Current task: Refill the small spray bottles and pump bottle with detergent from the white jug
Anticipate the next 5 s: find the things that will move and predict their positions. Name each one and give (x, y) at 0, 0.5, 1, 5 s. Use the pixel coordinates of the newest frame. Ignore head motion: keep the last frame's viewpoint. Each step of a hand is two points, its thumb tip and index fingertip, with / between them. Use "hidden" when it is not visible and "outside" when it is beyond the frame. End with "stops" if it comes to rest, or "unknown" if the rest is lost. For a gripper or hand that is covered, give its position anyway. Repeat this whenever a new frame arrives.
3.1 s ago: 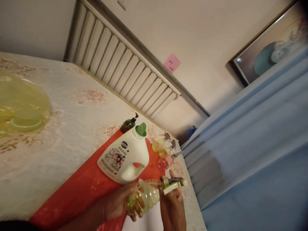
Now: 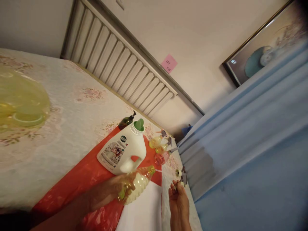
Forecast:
trigger spray head with dip tube: (180, 175) (159, 172) hidden (138, 160)
white detergent jug with green spout: (123, 150) (123, 150) (123, 150) (165, 166)
right hand: (177, 181)/(178, 182) (159, 175)/(159, 177) unknown

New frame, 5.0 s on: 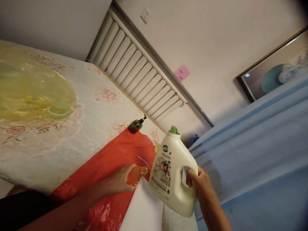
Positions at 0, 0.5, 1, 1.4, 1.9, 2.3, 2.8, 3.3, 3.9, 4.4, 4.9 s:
white detergent jug with green spout: (173, 173) (177, 208) (179, 210) (181, 213) (182, 211) (182, 210) stops
right hand: (185, 168)/(188, 175) (192, 206)/(183, 190) (197, 206)/(185, 192) (197, 209)/(184, 196) (195, 204)/(183, 194) (195, 202)/(182, 191) (195, 199)/(182, 189) (194, 198)/(182, 187) stops

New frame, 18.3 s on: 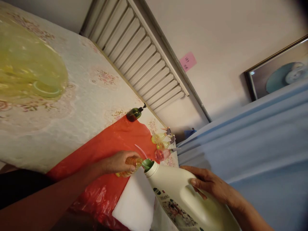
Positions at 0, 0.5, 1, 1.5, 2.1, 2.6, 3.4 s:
white detergent jug with green spout: (181, 194) (181, 194) (179, 195) (175, 185) (152, 128) (128, 131) (128, 132)
left hand: (134, 169)/(139, 161) (134, 169)/(140, 161) (134, 169)/(140, 161) (134, 169)/(140, 161) (131, 169)/(139, 163) (132, 169)/(139, 164) (133, 169)/(137, 154)
right hand: (189, 180)/(178, 170) (189, 180)/(178, 170) (188, 182)/(177, 173) (186, 180)/(179, 170) (164, 137)/(165, 133) (142, 142)/(142, 135) (150, 184)/(147, 183)

